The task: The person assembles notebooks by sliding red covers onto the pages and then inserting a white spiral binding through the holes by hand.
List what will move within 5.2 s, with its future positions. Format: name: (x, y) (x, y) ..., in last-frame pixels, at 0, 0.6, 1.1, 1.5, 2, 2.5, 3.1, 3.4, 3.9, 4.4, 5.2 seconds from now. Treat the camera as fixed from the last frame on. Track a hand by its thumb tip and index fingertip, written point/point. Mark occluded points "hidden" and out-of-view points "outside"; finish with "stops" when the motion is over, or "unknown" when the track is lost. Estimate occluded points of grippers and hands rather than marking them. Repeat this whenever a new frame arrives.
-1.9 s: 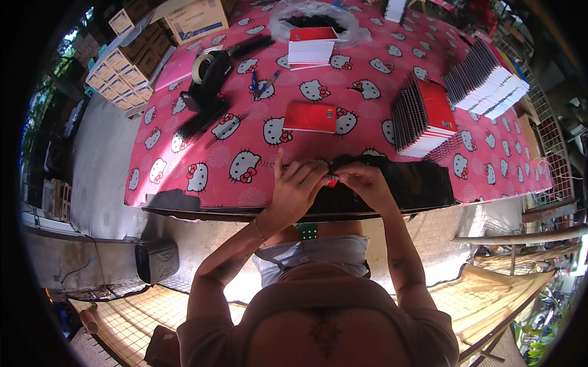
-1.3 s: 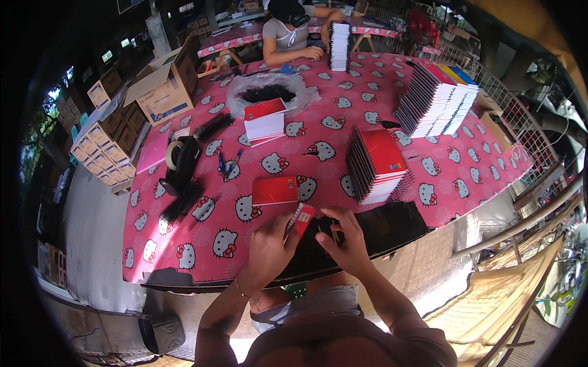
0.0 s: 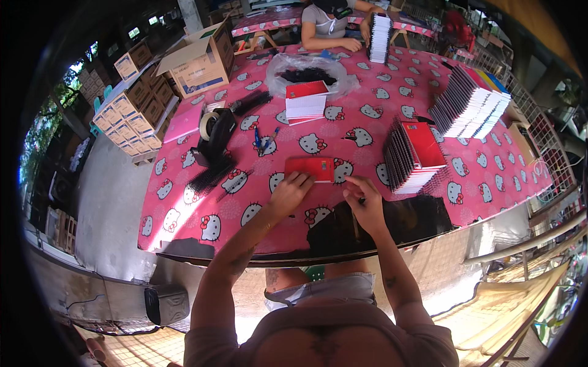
red spiral notebook: (308, 170) (329, 209) (326, 208) (326, 209) (323, 219) (322, 214) (319, 222) (316, 216) (323, 221) (322, 219) (332, 224)
black spiral coil: hidden hidden (277, 205) (279, 203) (285, 209) (296, 200) (303, 214) (309, 213) (310, 216) (319, 216) (332, 214)
left hand: (304, 190)/(311, 177) (262, 177)/(258, 166) (292, 212)/(291, 204) (291, 204)/(288, 198) (303, 219)/(298, 204) (323, 243)/(307, 211) (330, 240)/(315, 205) (332, 231)/(314, 197) (337, 233)/(318, 200) (331, 226)/(321, 202) (325, 224)/(330, 214)
right hand: (345, 196)/(347, 179) (334, 211)/(340, 204) (332, 213)/(330, 203) (332, 213)/(330, 205) (331, 221)/(329, 211) (328, 213)/(325, 202) (319, 226)/(316, 214) (319, 224)/(315, 214) (320, 230)/(314, 217) (320, 229)/(317, 216) (349, 216)/(352, 208)

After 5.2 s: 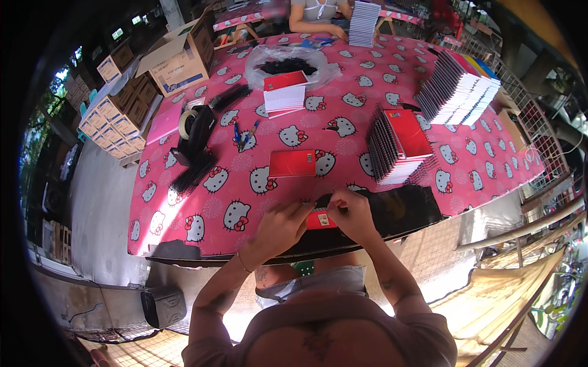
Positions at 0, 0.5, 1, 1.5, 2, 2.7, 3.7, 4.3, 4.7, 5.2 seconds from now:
red spiral notebook: (312, 219) (404, 127) stops
red spiral notebook: (292, 164) (292, 164) (292, 164) (292, 159) (293, 162) (299, 220) (303, 209) (303, 207) (302, 207) (303, 214)
black spiral coil: (311, 209) (390, 130) stops
black spiral coil: hidden hidden hidden hidden hidden hidden (196, 175) (256, 209) (255, 203) (262, 206)
left hand: (305, 220)/(310, 209) (385, 132)/(397, 127) (406, 105)/(394, 110) (319, 155)/(319, 139) (303, 174)/(298, 159) (298, 230)/(295, 215) (212, 174)/(211, 160) (267, 210)/(264, 200) (266, 205)/(265, 201) (286, 212)/(279, 187)
right hand: (329, 210)/(332, 201) (407, 157)/(424, 140) (395, 142)/(405, 134) (388, 153)/(403, 134) (312, 186)/(321, 157) (313, 225)/(313, 212) (310, 214)/(309, 204) stops

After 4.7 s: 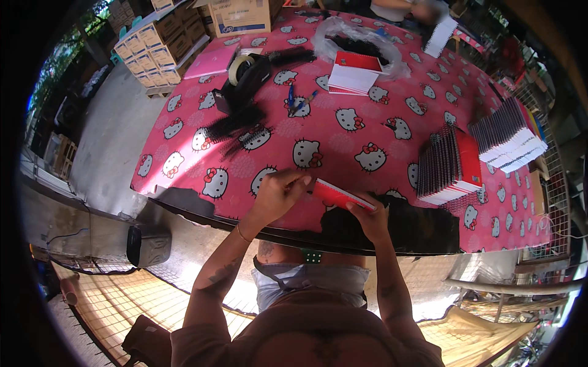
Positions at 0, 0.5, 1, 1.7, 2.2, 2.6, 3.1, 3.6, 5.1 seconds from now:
red spiral notebook: (343, 197) (344, 206) (339, 215) (351, 204) (346, 206) (342, 205) (346, 208) (349, 213) (343, 217)
black spiral coil: (296, 178) (304, 184) (310, 194) (326, 178) (327, 187) (324, 192) (328, 197) (337, 206) (331, 204)
left hand: (307, 183)/(307, 179) (327, 198)/(328, 170) (319, 206)/(319, 188) (345, 216)/(327, 167) (348, 215)/(334, 167) (345, 236)/(342, 202) (354, 227)/(350, 191) (348, 214)/(349, 203) (348, 220)/(353, 209)
right hand: (347, 204)/(347, 195) (349, 209)/(348, 197) (343, 217)/(343, 205) (350, 209)/(350, 198) (341, 212)/(338, 200) (342, 211)/(342, 199) (340, 211)/(340, 200) (352, 215)/(355, 206) (362, 220)/(360, 216)

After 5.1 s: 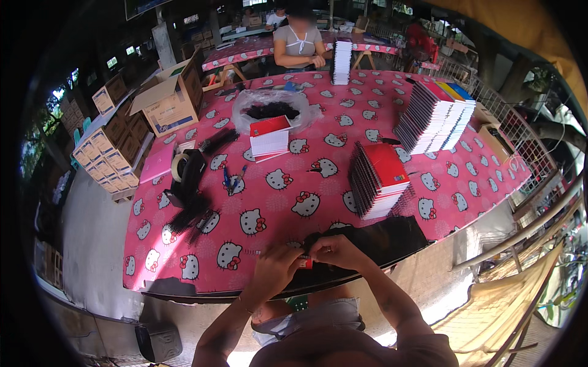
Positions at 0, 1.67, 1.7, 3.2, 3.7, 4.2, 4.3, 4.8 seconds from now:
red spiral notebook: (299, 261) (385, 162) stops
stack of unbound red notebooks: (270, 134) (270, 134) (270, 134) (250, 135) (252, 135) (238, 133) (234, 138) (252, 179)
black spiral coil: (280, 254) (371, 165) stops
left hand: (301, 262)/(301, 252) (306, 155)/(295, 156) (287, 154)/(277, 155) (235, 133)/(236, 136) (238, 133)/(239, 135) (229, 133)/(219, 131) (222, 135)/(213, 127) (229, 181)/(244, 168)
right hand: (316, 258)/(313, 256) (399, 171)/(396, 147) (382, 182)/(382, 148) (262, 158)/(269, 140) (263, 162)/(275, 139) (271, 144)/(278, 133) (278, 127)/(289, 117) (257, 195)/(275, 171)

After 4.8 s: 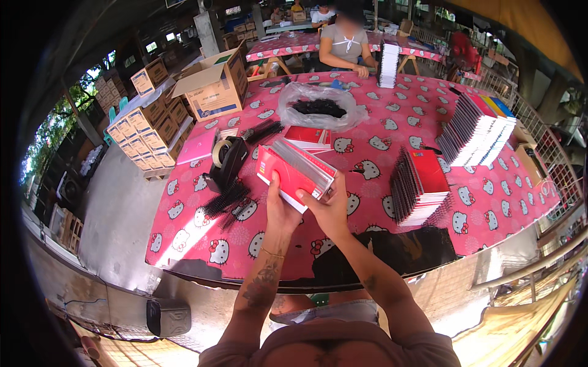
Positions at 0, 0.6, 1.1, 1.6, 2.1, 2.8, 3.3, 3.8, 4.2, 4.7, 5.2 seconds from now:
stack of unbound red notebooks: (296, 173) (321, 213) (312, 212) (319, 208) (319, 208) (319, 208) (319, 208) (319, 208) (321, 209) (316, 202) (316, 202)
stack of unbound red notebooks: (308, 139) (308, 139) (308, 139) (308, 139) (318, 143) (312, 145) (305, 241) (316, 197) (319, 194) (314, 185) (314, 185)
red spiral notebook: hidden hidden hidden hidden hidden hidden hidden hidden hidden (314, 179) (326, 240)
left hand: (272, 173)/(287, 161) (319, 232)/(322, 187) (301, 217)/(292, 198) (302, 149)/(283, 141) (303, 134)/(303, 142) (295, 149)/(291, 139) (299, 256)/(284, 231) (303, 190)/(288, 188) (304, 191)/(307, 187) (310, 200)/(316, 187) (319, 245)/(320, 232)
right hand: (299, 190)/(319, 168) (328, 222)/(336, 188) (326, 215)/(329, 198) (349, 143)/(351, 151) (324, 129)/(331, 137) (321, 144)/(324, 135) (313, 257)/(324, 229) (326, 187)/(332, 188) (334, 181)/(326, 183) (353, 179)/(362, 168) (328, 246)/(338, 218)

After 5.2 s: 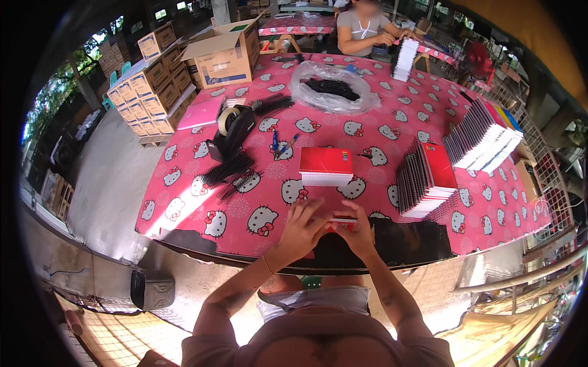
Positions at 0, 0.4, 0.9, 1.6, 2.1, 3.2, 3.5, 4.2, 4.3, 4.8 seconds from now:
red spiral notebook: (333, 220) (326, 221) (324, 222) (325, 224) (325, 224) (324, 232) (325, 227) (328, 231) (313, 228) (333, 229)
black spiral coil: hidden hidden (236, 181) (281, 215) (283, 213) (302, 218) (309, 214) (313, 224) (312, 223) (326, 222)
left hand: (326, 225)/(329, 211) (241, 183)/(238, 175) (249, 180)/(245, 173) (291, 222)/(293, 214) (293, 216)/(292, 207) (326, 238)/(311, 204) (328, 235)/(314, 200) (338, 251)/(334, 216) (337, 264)/(334, 230) (331, 230)/(333, 220)
right hand: (333, 227)/(347, 200) (331, 223)/(332, 216) (331, 226)/(329, 217) (332, 227)/(328, 217) (332, 228)/(328, 219) (328, 231)/(325, 220) (327, 231)/(324, 221) (323, 236)/(319, 228) (324, 235)/(321, 226) (332, 238)/(330, 222)

